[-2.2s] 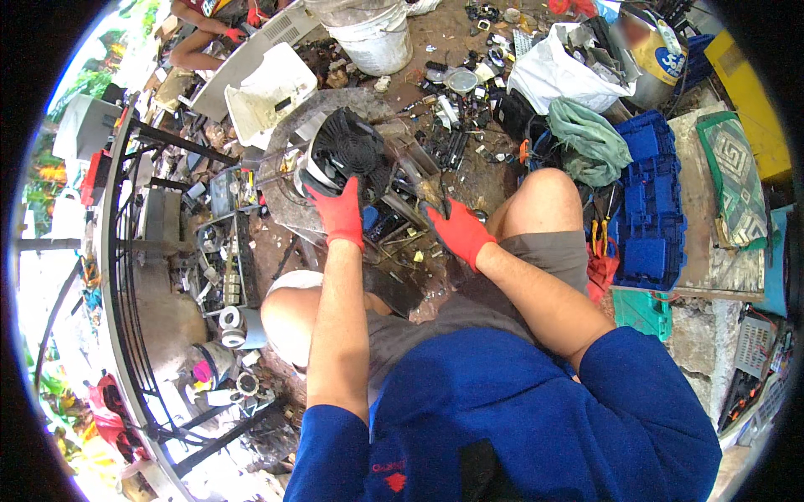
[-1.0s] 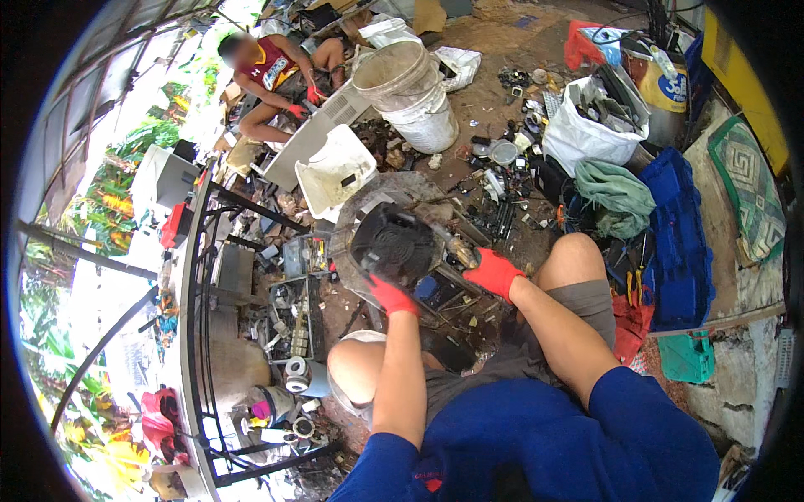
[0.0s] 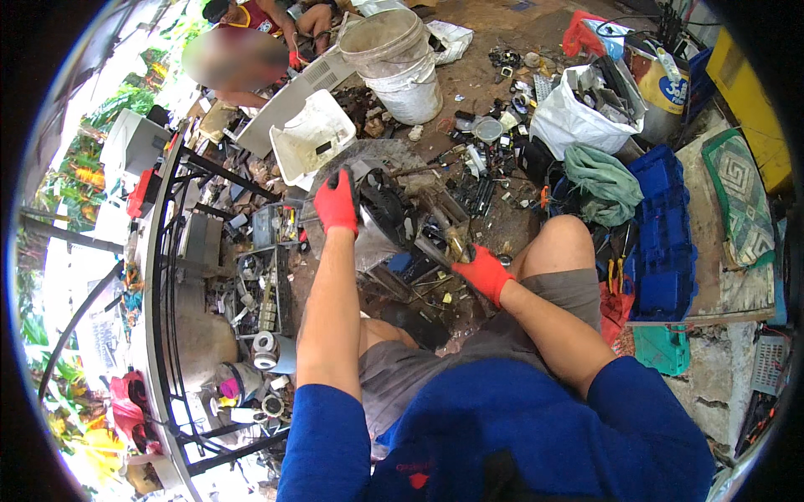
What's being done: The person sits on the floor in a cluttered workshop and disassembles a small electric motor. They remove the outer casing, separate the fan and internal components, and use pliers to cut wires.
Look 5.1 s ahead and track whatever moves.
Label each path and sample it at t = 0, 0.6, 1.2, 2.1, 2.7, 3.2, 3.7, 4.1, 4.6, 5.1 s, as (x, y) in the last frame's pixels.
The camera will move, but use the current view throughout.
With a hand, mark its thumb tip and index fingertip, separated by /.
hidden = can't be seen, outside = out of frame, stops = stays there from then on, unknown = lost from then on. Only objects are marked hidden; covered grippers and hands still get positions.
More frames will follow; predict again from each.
silver motor housing with fan: (369, 223) (348, 224) (353, 218) (372, 219) (365, 229) (372, 243) (370, 240) (371, 240) (371, 221) (359, 219)
rusty claw hammer: (452, 238) (476, 180) (452, 208) (444, 219) (443, 199) (435, 197) (431, 196) (430, 195) (442, 193) (433, 194)
black vented plastic cover: (386, 208) (378, 206) (382, 200) (388, 206) (381, 217) (372, 239) (371, 237) (373, 236) (383, 218) (362, 213)
left hand: (350, 172)/(347, 174) (350, 189)/(346, 181) (357, 183)/(350, 177) (357, 200)/(352, 184) (353, 213)/(343, 195) (333, 232)/(330, 220) (333, 233)/(331, 219) (364, 243)/(339, 217) (383, 256)/(348, 245) (329, 228)/(314, 219)
right hand: (453, 266)/(473, 243) (455, 247)/(466, 213) (462, 243)/(474, 219) (452, 243)/(465, 232) (446, 223)/(459, 211) (452, 218)/(455, 197) (442, 220)/(447, 190) (441, 222)/(446, 190) (451, 219)/(463, 201) (441, 220)/(452, 202)

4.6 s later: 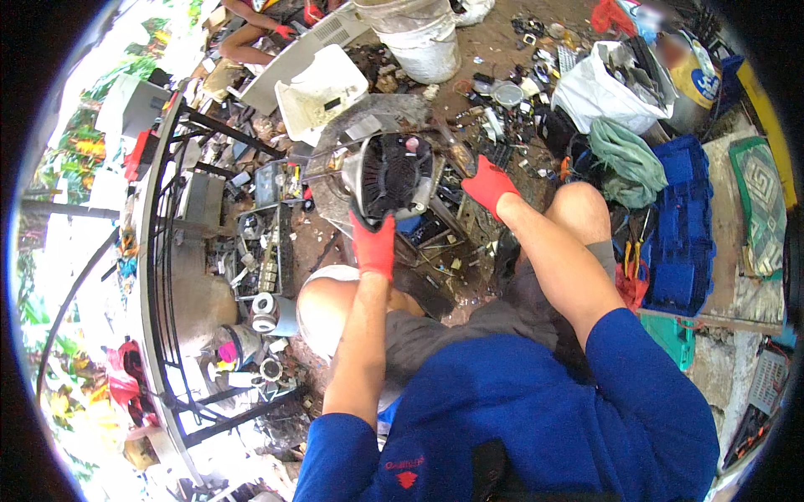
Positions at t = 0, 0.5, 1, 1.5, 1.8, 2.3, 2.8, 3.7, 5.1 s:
silver motor housing with fan: (379, 178) (368, 175) (362, 177) (351, 186) (351, 187) (349, 199) (349, 192) (366, 185) (354, 186)
rusty claw hammer: (457, 153) (454, 152) (459, 153) (449, 147) (442, 214) (451, 204) (455, 220) (449, 150) (451, 154)
black vented plastic cover: (393, 176) (370, 169) (386, 175) (376, 173) (384, 171) (387, 175) (382, 172) (375, 178) (364, 175)
left hand: (391, 216)/(354, 203) (334, 184)/(318, 175) (367, 174)/(337, 154) (365, 180)/(328, 170) (364, 171)/(339, 155) (366, 169)/(338, 156) (362, 170)/(339, 155) (351, 186)/(332, 168) (358, 202)/(332, 174)
right hand: (466, 180)/(480, 163) (456, 181)/(467, 163) (463, 180)/(479, 157) (462, 189)/(465, 168) (466, 239)/(480, 219) (478, 215)/(489, 201) (477, 234)/(490, 219) (453, 169)/(467, 152) (366, 209)/(376, 154)

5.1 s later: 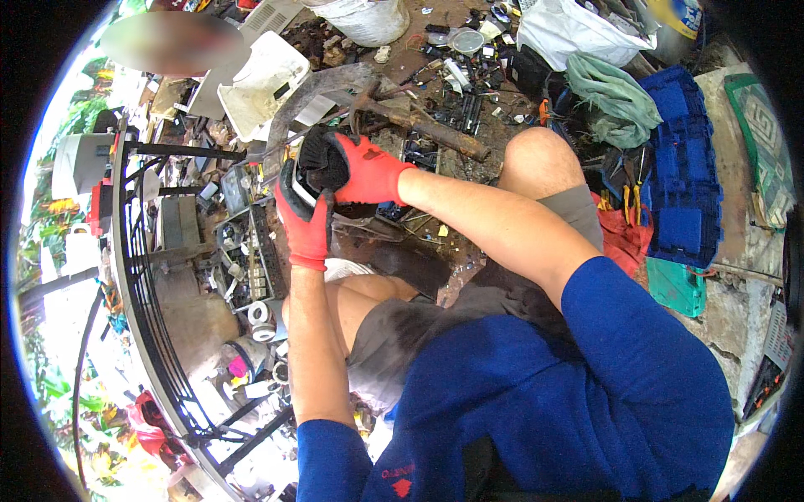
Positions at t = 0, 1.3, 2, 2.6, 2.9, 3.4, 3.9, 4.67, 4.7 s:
silver motor housing with fan: (314, 178) (333, 175) (336, 177) (332, 184) (342, 170) (340, 178) (338, 178) (331, 176) (331, 176)
black vented plastic cover: (324, 161) (388, 96) (460, 31) (429, 41) (406, 47) hidden hidden hidden hidden
left hand: (321, 195)/(287, 171) (331, 205)/(292, 183) (337, 201)/(294, 184) (331, 212)/(291, 192) (338, 199)/(298, 177) (339, 205)/(292, 183) (335, 206)/(290, 184) (318, 189)/(289, 174) (318, 191)/(285, 176)
right hand: (331, 200)/(332, 136) (445, 98)/(383, 72) (478, 35)/(488, 16) (442, 25)/(443, 23) (454, 27)/(447, 28) (392, 182)/(386, 156) (420, 152)/(416, 113) (394, 152)/(380, 117) (397, 147)/(384, 114)

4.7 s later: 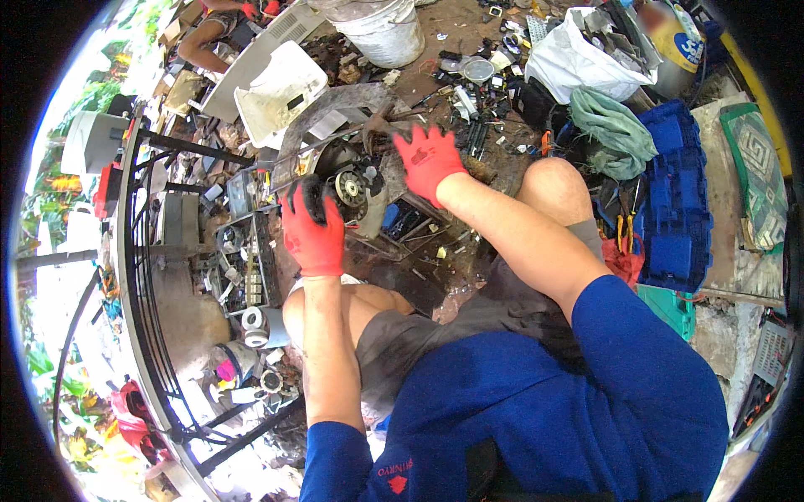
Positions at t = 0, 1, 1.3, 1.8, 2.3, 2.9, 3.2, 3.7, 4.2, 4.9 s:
silver motor housing with fan: (342, 188) (350, 181) (348, 172) (359, 164) (347, 179) (350, 178) (354, 177) (360, 164) (364, 162) (367, 166)
rusty claw hammer: (425, 144) (413, 196) (420, 191) (435, 199) (423, 198) (450, 181) (435, 212) (432, 187) (439, 167) (440, 179)
left hand: (328, 201)/(298, 183) (333, 142)/(334, 136) (341, 136)/(331, 131) (349, 125)/(342, 123) (325, 140)/(318, 136) (334, 141)/(327, 137) (338, 145)/(331, 136) (331, 147)/(320, 142) (336, 149)/(331, 141) (344, 155)/(331, 144)
right hand: (405, 168)/(395, 135) (437, 250)/(445, 200) (443, 221)/(467, 183) (453, 222)/(467, 198) (439, 221)/(457, 194) (445, 215)/(455, 197) (444, 228)/(464, 205) (440, 207)/(462, 189) (442, 190)/(464, 170) (442, 211)/(459, 185)

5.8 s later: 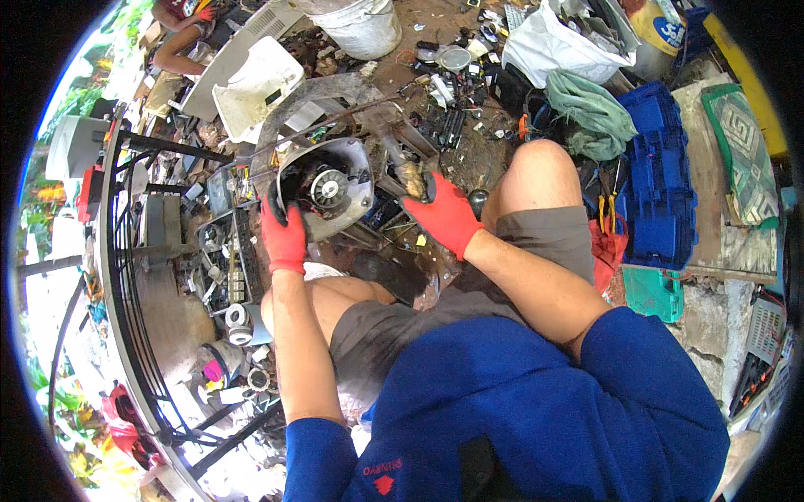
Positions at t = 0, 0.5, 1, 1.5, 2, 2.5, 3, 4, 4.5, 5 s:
silver motor housing with fan: (324, 188) (316, 182) (311, 190) (303, 191) (298, 187) (296, 185) (299, 181) (317, 174) (338, 176) (342, 172)
left hand: (293, 205)/(276, 188) (276, 208)/(267, 196) (271, 222)/(261, 208) (264, 222)/(257, 211) (259, 225)/(252, 213) (258, 222)/(252, 210) (264, 222)/(251, 209) (292, 203)/(281, 191) (311, 207)/(303, 191) (312, 200)/(308, 191)
right hand: (407, 202)/(424, 176) (401, 203)/(417, 176) (401, 198)/(414, 170) (400, 203)/(408, 178) (408, 201)/(417, 179) (411, 201)/(416, 184) (415, 193)/(415, 185) (399, 209)/(410, 180) (409, 204)/(415, 188) (409, 200)/(410, 187)

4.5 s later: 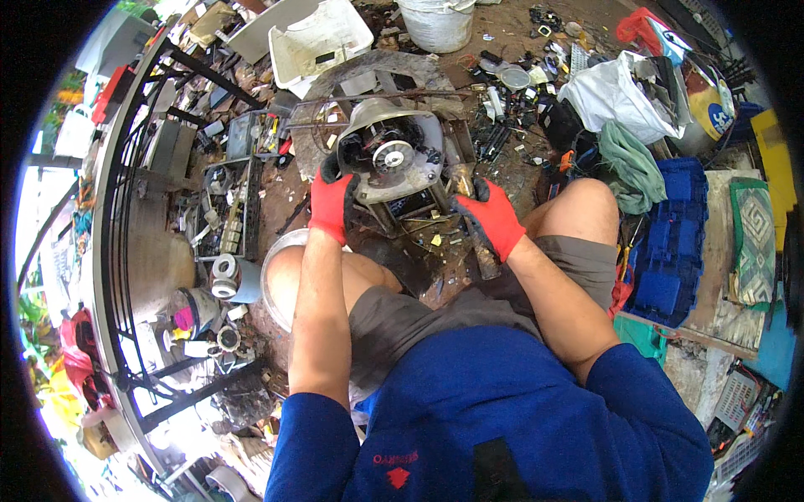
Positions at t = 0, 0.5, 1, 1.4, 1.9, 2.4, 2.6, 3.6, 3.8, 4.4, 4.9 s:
silver motor housing with fan: (391, 151) (392, 148) (400, 152) (401, 152) (410, 145) (397, 150) (396, 149) (389, 149) (385, 148) (390, 134) (391, 136)
rusty claw hammer: (461, 178) (461, 177) (464, 179) (473, 177) (472, 169) (466, 166) (475, 166) (460, 115) (479, 134) stops
left hand: (353, 172)/(350, 153) (352, 166)/(349, 157) (350, 157)/(340, 139) (357, 174)/(346, 153) (371, 187)/(367, 146) (357, 174)/(346, 143) (346, 160)/(337, 139) (340, 160)/(332, 134) (343, 159)/(335, 133) (361, 157)/(347, 129) (353, 154)/(337, 131)
right hand: (455, 199)/(462, 186) (456, 195)/(457, 184) (459, 193)/(458, 183) (467, 187)/(466, 181) (469, 191)/(469, 181) (465, 196)/(468, 181) (471, 199)/(480, 176) (461, 128)/(473, 100) (418, 140)/(422, 119) (367, 154)/(382, 127) (370, 159)/(382, 123)

